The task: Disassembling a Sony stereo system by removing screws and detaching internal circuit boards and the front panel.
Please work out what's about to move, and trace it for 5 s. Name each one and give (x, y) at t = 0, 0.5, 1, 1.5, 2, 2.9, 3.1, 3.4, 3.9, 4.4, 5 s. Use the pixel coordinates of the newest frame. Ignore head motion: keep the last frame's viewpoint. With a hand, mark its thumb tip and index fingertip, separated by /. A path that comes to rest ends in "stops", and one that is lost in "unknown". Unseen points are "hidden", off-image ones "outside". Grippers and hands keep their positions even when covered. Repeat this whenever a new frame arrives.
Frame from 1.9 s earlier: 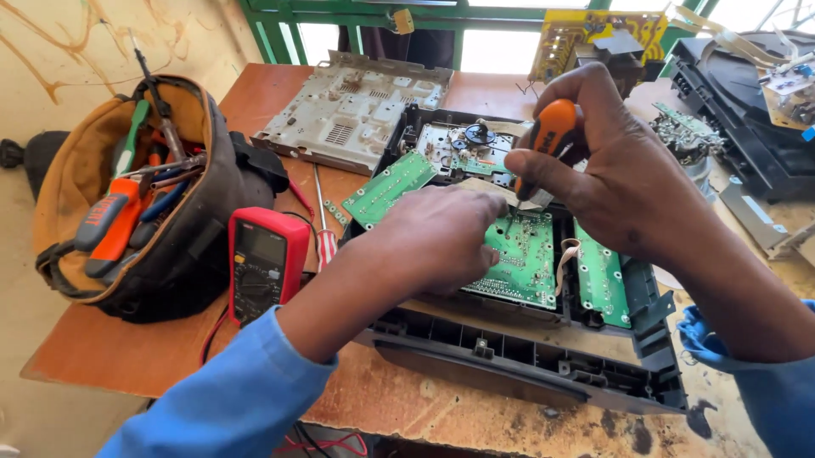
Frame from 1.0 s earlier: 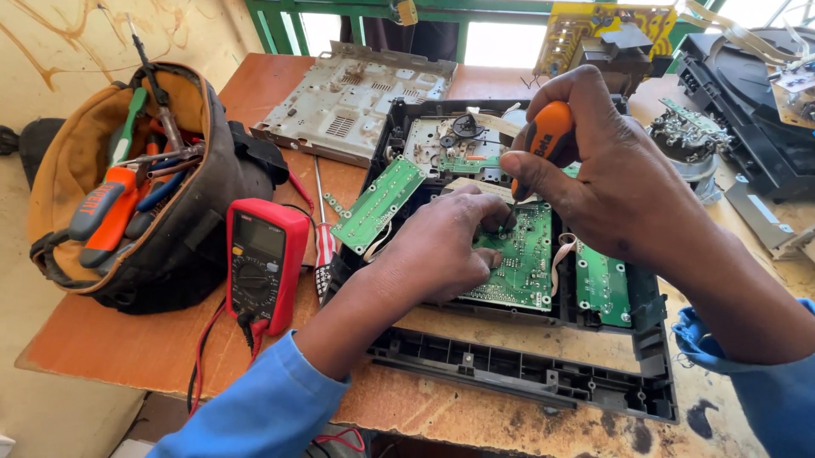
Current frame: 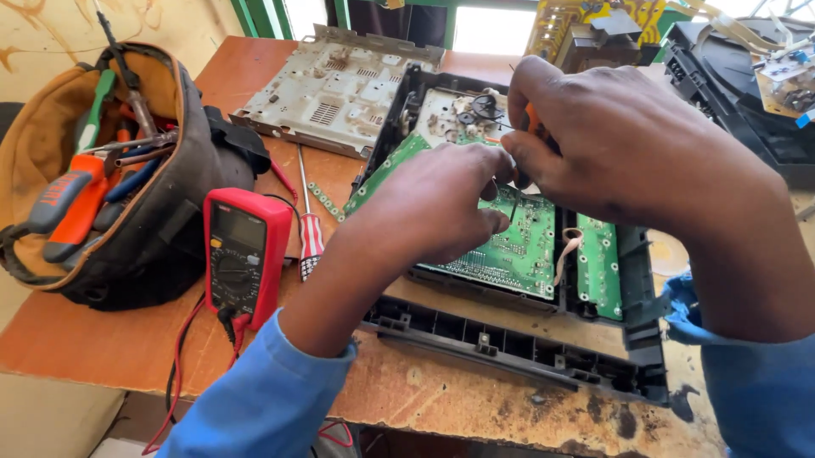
orange and black screwdriver: (532, 122) (559, 161) (581, 145) (584, 143) (586, 141) (578, 129) (579, 132) (585, 132) (592, 139) (597, 139) (584, 137)
large square green circuit board: (507, 244) (502, 242) (498, 241) (495, 238) (498, 231) stops
narrow green circuit board: (386, 172) (441, 140) hidden hidden hidden hidden hidden hidden hidden hidden hidden
left hand: (507, 224)/(499, 186) (487, 250)/(497, 190) (496, 222)/(509, 184) (491, 216)/(497, 178) (481, 223)/(490, 178) (477, 226)/(484, 182) (478, 227)/(483, 183) (477, 229)/(483, 184) (477, 231)/(484, 183) (477, 231)/(484, 182) (475, 232)/(477, 194)
right hand: (507, 148)/(533, 122) (544, 188)/(543, 167) (549, 174)/(566, 157) (545, 141)/(600, 135) (540, 142)/(579, 115) (532, 151)/(583, 117) (556, 146)/(567, 121) (537, 133)/(572, 119) (564, 167)/(579, 131) (549, 162)/(583, 132) (572, 181)/(574, 133)

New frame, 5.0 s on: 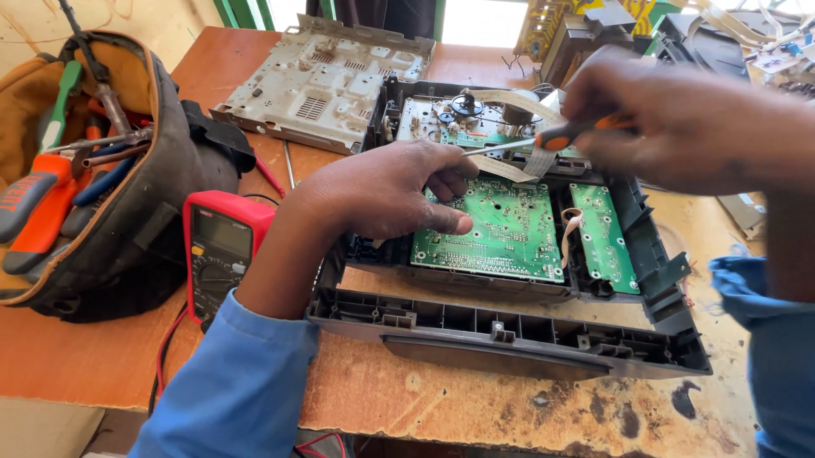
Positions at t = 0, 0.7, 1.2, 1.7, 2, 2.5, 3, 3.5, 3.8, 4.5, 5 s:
orange and black screwdriver: (579, 131) (525, 190) (686, 170) (678, 181) (684, 189) (683, 188) (702, 177) (705, 155) (599, 171) (581, 175) (610, 150)
narrow green circuit board: hidden hidden hidden hidden hidden hidden hidden (367, 229) (424, 167) (422, 167) (428, 145)
left hand: (469, 230)/(471, 190) (467, 240)/(476, 189) (471, 234)/(476, 177) (471, 232)/(476, 172) (468, 232)/(476, 174) (469, 230)/(476, 172) (469, 219)/(474, 164) (462, 186)/(467, 142) (445, 194)/(452, 135) (396, 192)/(443, 119) (414, 175)/(450, 97)
right hand: (568, 176)/(569, 127) (524, 206)/(540, 205) (649, 194)/(648, 190) (650, 207)/(645, 202) (657, 219)/(655, 219) (658, 227)/(661, 228) (661, 197)/(681, 215) (649, 175)/(633, 194) (567, 195)/(587, 211) (548, 192)/(567, 206) (567, 170)/(560, 171)

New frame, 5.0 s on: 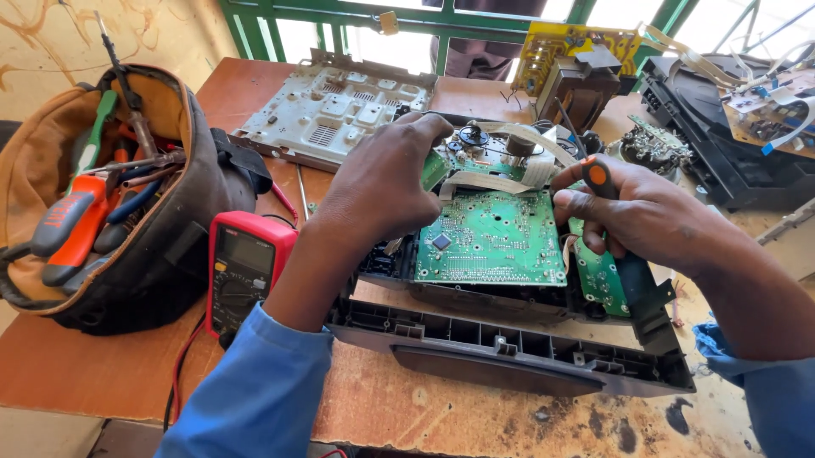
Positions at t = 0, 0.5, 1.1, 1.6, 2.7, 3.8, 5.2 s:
orange and black screwdriver: (599, 178) (597, 197) (598, 193) (714, 116) (684, 130) (739, 173) (722, 218)
large square green circuit board: (492, 235) (489, 224) (491, 214) (561, 154) (540, 175) (492, 233) (500, 242)
narrow green circuit board: (433, 170) (427, 128) (414, 107) (395, 84) (454, 155) (442, 169) (390, 257)
left hand: (419, 198)/(453, 127) (432, 164)/(438, 80) (424, 140)/(422, 46) (419, 101)/(393, 19) (469, 93)/(512, 132) (487, 177)/(459, 165) (472, 212)/(452, 194)
right hand: (560, 195)/(554, 196) (562, 233)/(531, 221) (559, 211)/(543, 205) (648, 157)/(642, 144) (611, 167)/(635, 152) (695, 197)/(709, 161) (668, 236)/(685, 225)

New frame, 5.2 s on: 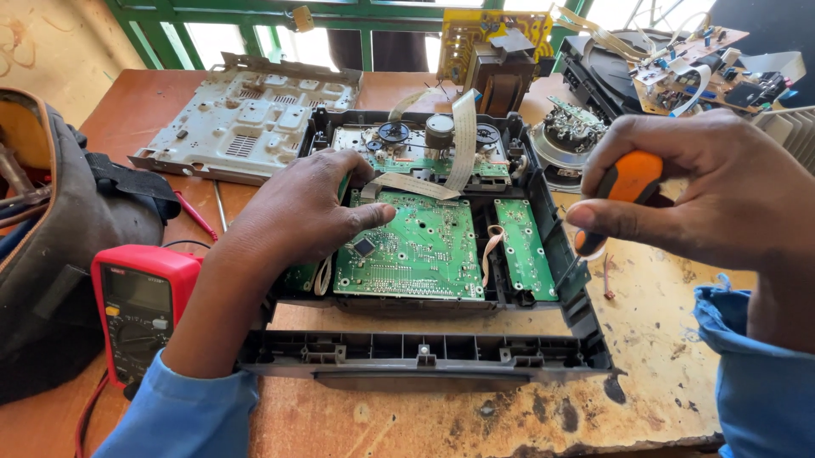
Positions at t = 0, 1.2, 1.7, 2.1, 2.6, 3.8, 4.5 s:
orange and black screwdriver: (620, 193) (616, 240) (603, 247) (601, 248) (590, 226) (592, 226) (598, 230)
black stereo front panel housing: (427, 249) (431, 254) (459, 255) (435, 250) (409, 234) stops
large square green circuit board: (411, 244) (470, 253) (470, 253) (440, 246) (400, 233) (393, 232) (393, 232)
narrow green circuit board: (303, 272) (329, 278) (363, 237) (349, 227) (313, 219) stops
left hand: (390, 214)/(371, 196) (394, 202)/(366, 145) (535, 332)/(514, 237) (560, 344)/(515, 256) (501, 294)/(478, 252) (500, 301)/(516, 268) (500, 300)/(519, 248)
right hand: (575, 217)/(591, 204) (571, 289)/(590, 264) (563, 288)/(587, 266) (559, 288)/(587, 264) (547, 264)/(565, 240) (555, 240)/(583, 221) (563, 258)/(581, 238)

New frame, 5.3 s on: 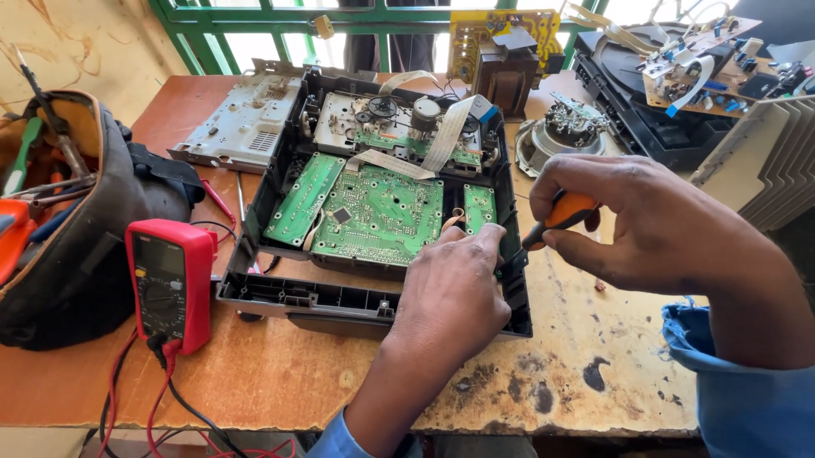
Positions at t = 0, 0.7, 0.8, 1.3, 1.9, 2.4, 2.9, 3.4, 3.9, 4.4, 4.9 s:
orange and black screwdriver: (562, 216) (567, 207) (568, 209) (561, 212) (567, 207) (561, 208) (600, 177) (618, 158) stops
right hand: (545, 241)/(544, 221) (526, 223)/(551, 204) (539, 226)/(553, 211) (537, 237)/(547, 205) (537, 221)/(553, 200) (544, 231)/(546, 203) (590, 197)/(581, 169) (599, 176)/(606, 154) (596, 174)/(604, 156) stops

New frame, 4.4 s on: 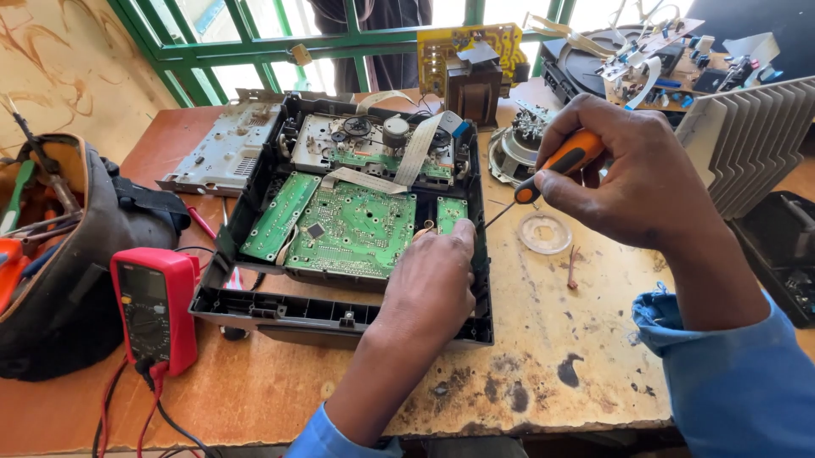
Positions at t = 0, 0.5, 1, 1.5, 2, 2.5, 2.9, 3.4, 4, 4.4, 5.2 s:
orange and black screwdriver: (560, 165) (558, 166) (563, 158) (542, 156) (535, 169) (520, 204) (520, 205) (537, 197) (539, 190) (537, 172) (406, 167)
large square green circuit board: (352, 230) (352, 230) (352, 230) (352, 230) (346, 226) (321, 226) (321, 226) (321, 226) (321, 226) (321, 226) (309, 235)
left hand: (445, 279)/(462, 251) (447, 276)/(461, 260) (447, 295)/(463, 267) (450, 290)/(469, 266) (454, 248)/(465, 231) (470, 202)/(453, 186) (475, 208)/(457, 192) (477, 207)/(457, 186) (422, 179)/(399, 160) (389, 191)/(364, 160) (301, 248)/(302, 245)
right hand: (541, 178)/(547, 162) (538, 179)/(544, 164) (538, 166)/(554, 151) (534, 173)/(557, 162) (524, 194)/(524, 159) (472, 219)/(470, 204) (474, 219)/(478, 205) (537, 216)/(522, 196) (533, 211)/(526, 190) (523, 188)/(525, 180) (395, 189)/(409, 196)

